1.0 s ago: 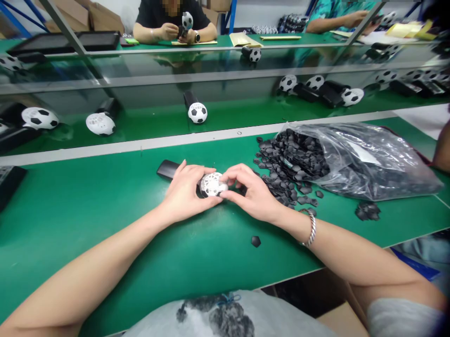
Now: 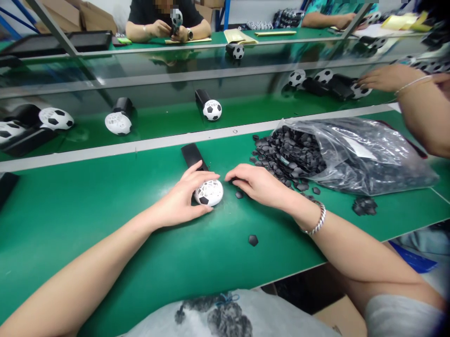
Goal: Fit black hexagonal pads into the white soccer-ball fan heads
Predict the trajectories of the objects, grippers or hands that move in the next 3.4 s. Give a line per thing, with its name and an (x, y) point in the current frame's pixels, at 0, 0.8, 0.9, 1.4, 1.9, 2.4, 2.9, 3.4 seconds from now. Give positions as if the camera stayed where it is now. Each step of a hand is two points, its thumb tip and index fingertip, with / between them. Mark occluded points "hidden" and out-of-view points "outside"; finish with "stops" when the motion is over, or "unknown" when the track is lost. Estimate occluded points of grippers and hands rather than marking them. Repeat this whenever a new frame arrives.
black pad: (229, 181) (224, 190) (222, 192) (216, 198) (214, 198) (210, 194) (202, 195) (204, 197)
black pad: hidden hidden hidden hidden hidden (239, 184) (230, 185) (223, 185)
right hand: (235, 181)/(227, 182) (226, 191)/(225, 190) (226, 194)/(223, 191) (221, 198)/(218, 200) (215, 197)/(221, 198) (240, 187)/(239, 186) (230, 188)/(226, 186) (228, 186)/(223, 187)

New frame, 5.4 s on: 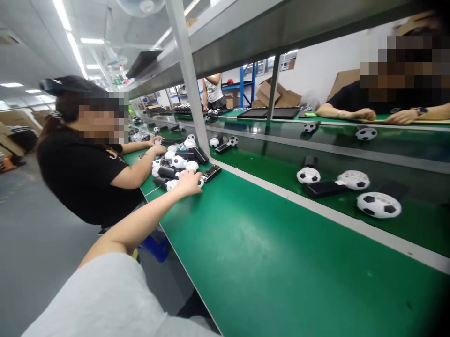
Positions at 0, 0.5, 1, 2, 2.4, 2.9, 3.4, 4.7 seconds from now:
soccer-ball fan with black handle: (198, 181) (263, 205) (351, 269) (425, 321) (430, 328) (420, 328) (415, 324) (402, 308)
black pad: hidden hidden hidden outside outside (390, 318) (385, 311) hidden
black pad: hidden hidden hidden hidden hidden outside outside (391, 316)
left hand: (204, 189)/(206, 173) (258, 220)/(267, 194) (344, 291)/(357, 253) outside/(441, 306) outside/(440, 307) (368, 286)/outside (385, 321)/outside (393, 326)/(445, 316)

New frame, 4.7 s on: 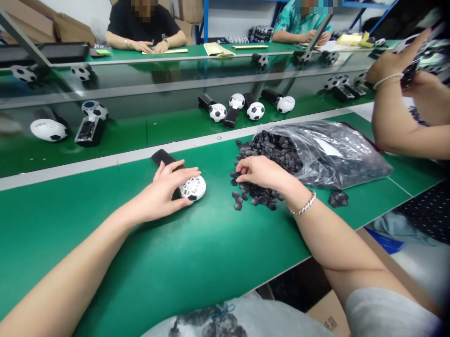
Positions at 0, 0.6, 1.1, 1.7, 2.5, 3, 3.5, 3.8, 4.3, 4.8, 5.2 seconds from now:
black pad: (236, 175) (227, 178) (218, 182) (202, 201) (203, 199) (198, 198) hidden hidden hidden hidden hidden
black pad: hidden hidden hidden hidden hidden hidden (233, 178) (225, 178) (217, 181) (205, 197) (202, 202)
left hand: (195, 201)/(202, 175) (206, 205)/(208, 185) (201, 205)/(206, 179) (206, 207)/(207, 187) (205, 202)/(208, 186) (205, 206)/(205, 182) (206, 203)/(208, 182) (200, 197)/(203, 180) (197, 200)/(203, 182) (198, 205)/(205, 185) (198, 206)/(206, 186)
right hand: (239, 178)/(239, 174) (226, 179)/(227, 178) (220, 182)/(217, 183) (203, 201)/(208, 199) (201, 200)/(209, 199) (240, 174)/(243, 171) (235, 180)/(237, 181) (231, 177)/(229, 176) (223, 182)/(216, 181) (208, 198)/(207, 200) (205, 197)/(202, 203)

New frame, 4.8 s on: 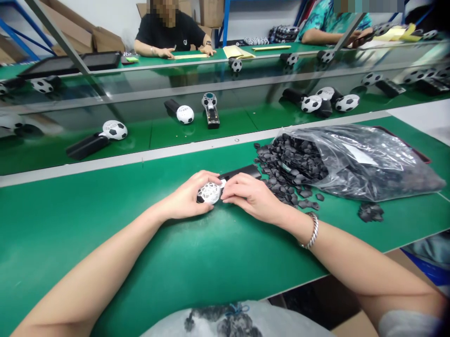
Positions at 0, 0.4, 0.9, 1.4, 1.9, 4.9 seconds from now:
soccer-ball fan with black handle: (210, 193) (209, 195) (205, 183) (209, 192) (210, 194) (257, 104)
black pad: hidden hidden (231, 200) (222, 198) (221, 200) hidden
left hand: (214, 205)/(222, 185) (214, 206)/(222, 186) (208, 194)/(214, 174) (209, 202)/(221, 183) (213, 204)/(224, 185) (136, 198)/(129, 191)
right hand: (224, 198)/(224, 201) (222, 198)/(219, 203) (237, 197)/(236, 195) (229, 200)/(223, 203) (225, 201)/(221, 201) (264, 197)/(258, 190)

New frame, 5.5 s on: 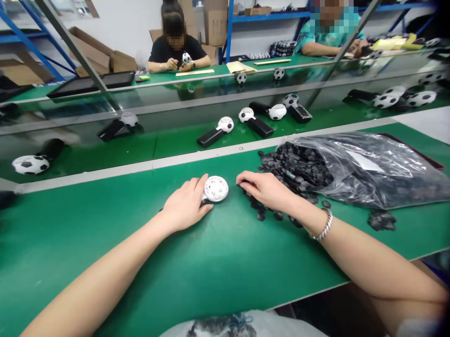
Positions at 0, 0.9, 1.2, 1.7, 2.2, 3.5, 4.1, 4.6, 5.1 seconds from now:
black pad: (239, 184) (239, 188) (230, 197) (224, 203) (224, 202) (211, 203) stops
black pad: hidden hidden hidden hidden hidden (234, 194) (231, 202) (232, 199) (226, 203)
left hand: (209, 204)/(207, 176) (212, 205)/(209, 170) (216, 203)/(219, 173) (223, 207)/(223, 178) (221, 205)/(222, 178) (205, 201)/(225, 181) (226, 212)/(226, 181) stops
right hand: (242, 185)/(237, 185) (244, 189)/(238, 190) (234, 200)/(230, 199) (226, 204)/(227, 204) (228, 197)/(233, 189) (238, 194)/(232, 195) (234, 200)/(231, 202) (235, 197)/(232, 199) (228, 202)/(229, 201)

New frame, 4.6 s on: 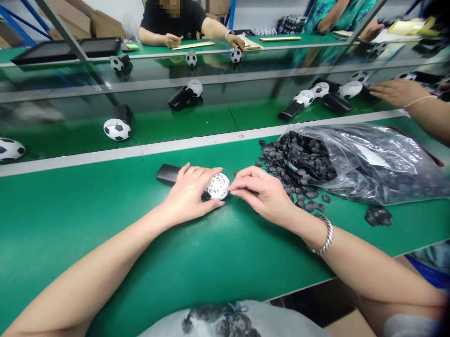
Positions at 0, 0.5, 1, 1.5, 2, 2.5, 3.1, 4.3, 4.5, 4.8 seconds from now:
black pad: (230, 192) (223, 195) (223, 198) (221, 199) (222, 199) (221, 197) (208, 197) (202, 192) (203, 192) (205, 194)
black pad: hidden hidden hidden hidden hidden hidden (241, 180) (235, 184) (223, 197) (220, 200)
right hand: (234, 190)/(230, 192) (225, 194)/(226, 194) (222, 197)/(222, 183) (228, 198)/(222, 198) (224, 198)/(223, 198) (225, 189)/(231, 186) (242, 180)/(239, 178) (237, 180)/(232, 181) (226, 197)/(226, 198) (224, 200)/(229, 200)

